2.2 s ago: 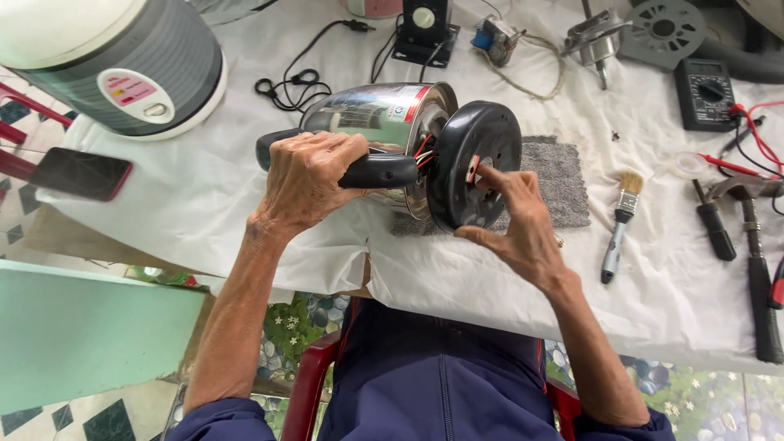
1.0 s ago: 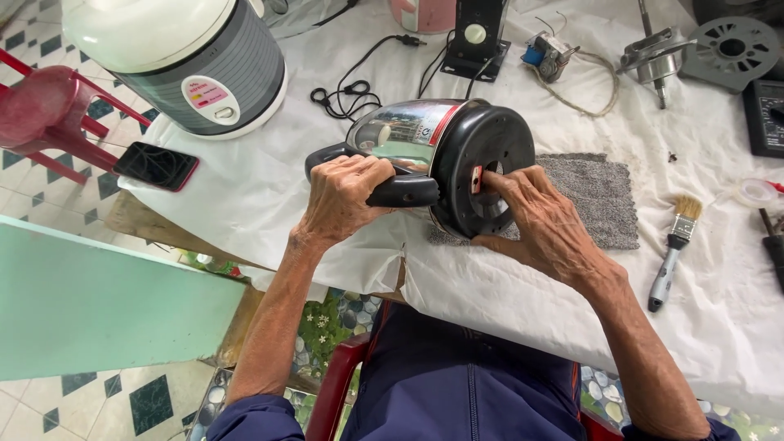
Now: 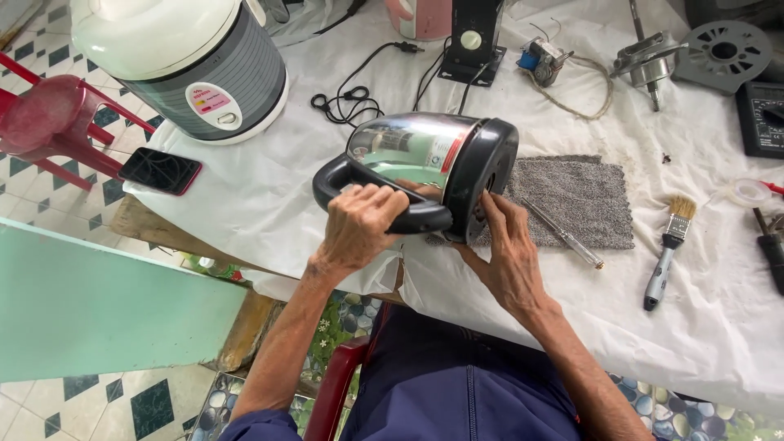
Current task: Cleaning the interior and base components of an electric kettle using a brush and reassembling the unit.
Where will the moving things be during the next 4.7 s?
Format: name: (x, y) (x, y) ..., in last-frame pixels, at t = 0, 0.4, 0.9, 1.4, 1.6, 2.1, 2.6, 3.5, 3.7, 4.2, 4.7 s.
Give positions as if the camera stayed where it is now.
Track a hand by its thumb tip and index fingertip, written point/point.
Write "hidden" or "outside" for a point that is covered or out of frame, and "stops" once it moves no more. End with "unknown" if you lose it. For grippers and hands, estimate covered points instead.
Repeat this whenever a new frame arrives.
stainless steel kettle with black handle: (402, 162) (396, 155) (449, 195) (452, 209) (457, 217) (442, 203) (445, 224) (444, 221) (457, 222) (463, 212) (452, 228)
round black kettle base cover: (483, 179) (481, 159) (470, 111) (473, 129) (483, 140) (491, 142) (480, 147) (473, 145) (472, 137) (483, 126) (473, 140)
left hand: (409, 223)/(399, 212) (413, 217)/(401, 202) (420, 187)/(399, 171) (427, 204)/(392, 182) (430, 214)/(396, 192) (417, 217)/(383, 203) (423, 226)/(387, 210) (427, 216)/(379, 169) (441, 200)/(420, 142) (444, 190)/(438, 135) (440, 211)/(400, 130)
right hand: (459, 244)/(483, 190) (467, 227)/(485, 170) (469, 181)/(460, 119) (470, 218)/(454, 125) (483, 223)/(462, 136) (479, 227)/(459, 139) (461, 235)/(436, 156) (460, 219)/(432, 147) (460, 204)/(433, 141) (506, 162)/(476, 130) (481, 214)/(451, 154)

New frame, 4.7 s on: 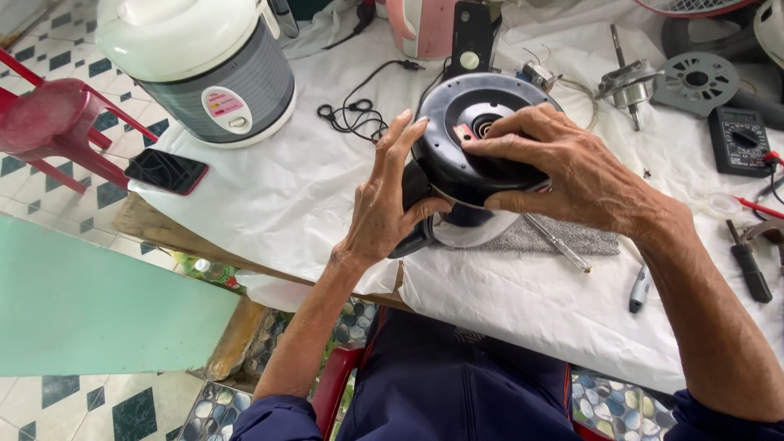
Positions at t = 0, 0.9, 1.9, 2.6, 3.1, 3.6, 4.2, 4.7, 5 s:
stainless steel kettle with black handle: (463, 214) (440, 230) (465, 224) (471, 197) (466, 196) (461, 211) (473, 222) (453, 232) (458, 216)
round black kettle base cover: (485, 135) (499, 163) (492, 141) (487, 117) (464, 118) (468, 129) (489, 134) (483, 157) (500, 144)
left hand: (453, 200)/(419, 125) (451, 237)/(412, 165) (451, 205)/(452, 156) (451, 180)/(451, 114) (468, 194)/(451, 138) (468, 205)/(456, 153) (490, 225)/(478, 168) (439, 227)/(403, 141) (427, 193)/(416, 142)
right hand: (490, 202)/(465, 147) (505, 244)/(471, 187) (489, 208)/(467, 156) (518, 154)/(488, 126) (534, 117)/(529, 28) unknown

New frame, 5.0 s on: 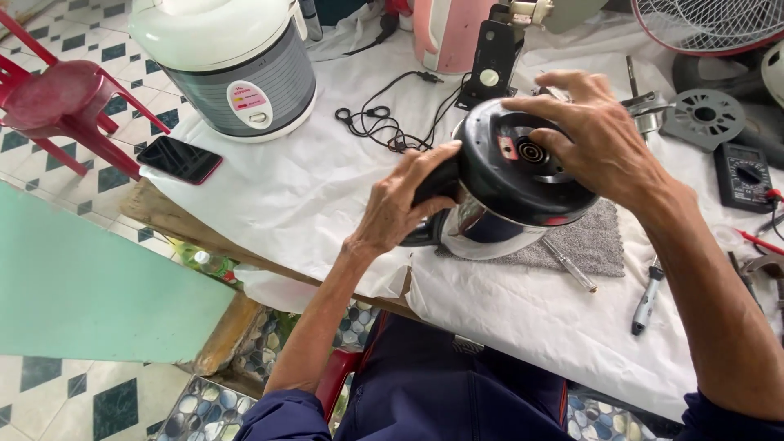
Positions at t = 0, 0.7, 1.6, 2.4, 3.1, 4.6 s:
stainless steel kettle with black handle: (484, 223) (479, 230) (474, 231) (493, 232) (485, 226) (515, 197)
round black kettle base cover: (529, 157) (529, 161) (537, 169) (545, 166) (531, 162) (603, 145)
left hand: (453, 198)/(450, 147) (461, 216)/(445, 167) (461, 229)/(447, 181) (480, 226)/(481, 167) (475, 227)/(469, 164) (474, 236)/(457, 167)
right hand: (534, 138)/(505, 104) (515, 244)/(512, 159) (513, 251)/(500, 185) (534, 247)/(539, 192) (528, 242)/(530, 189) (600, 224)/(620, 153)

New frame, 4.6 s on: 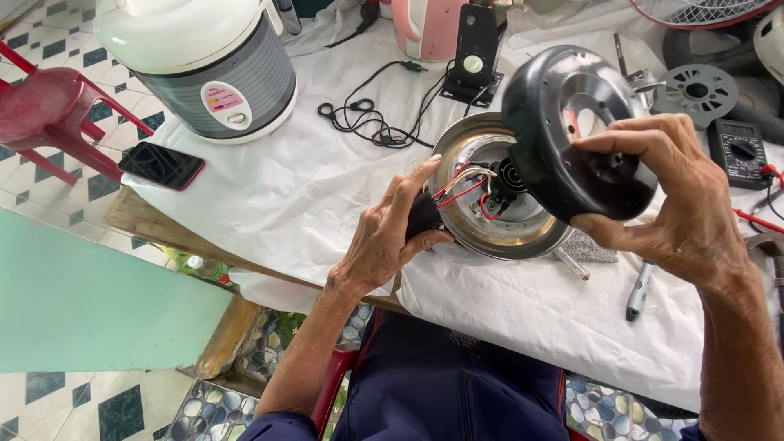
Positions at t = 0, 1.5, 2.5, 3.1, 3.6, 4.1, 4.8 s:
stainless steel kettle with black handle: (492, 194) (504, 188) (503, 194) (498, 199) (507, 189) (512, 182) (502, 192)
round black kettle base cover: (581, 135) (628, 211) stops
left hand: (454, 235)/(431, 165) (463, 249)/(446, 186) (468, 247)/(452, 182) (470, 250)/(456, 186) (470, 244)/(456, 173) (468, 238)/(456, 172) (455, 240)/(428, 174)
right hand: (581, 217)/(599, 143) (491, 221)/(493, 221) (501, 238)/(504, 178) (493, 228)/(487, 191) (489, 219)/(489, 192) (493, 216)/(497, 201) (522, 225)/(523, 206)

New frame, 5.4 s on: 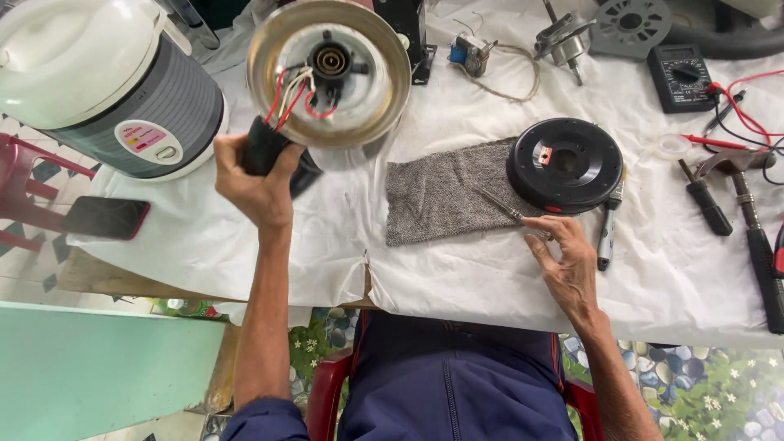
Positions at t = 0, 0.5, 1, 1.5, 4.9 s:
stainless steel kettle with black handle: (326, 81) (366, 136) (367, 150) (362, 149) hidden
round black kettle base cover: (565, 164) (565, 164) (595, 158) (740, 238) (719, 238)
black multimeter probe: (724, 113) (724, 113) (724, 113) (724, 113) outside
left hand: (305, 139)/(261, 142) (378, 196)/(352, 178) (378, 219)/(348, 197) (380, 218)/(348, 198) unknown
right hand: (527, 233)/(526, 217) (541, 230)/(538, 212) (550, 214)/(561, 164) (670, 271)/(701, 227) outside

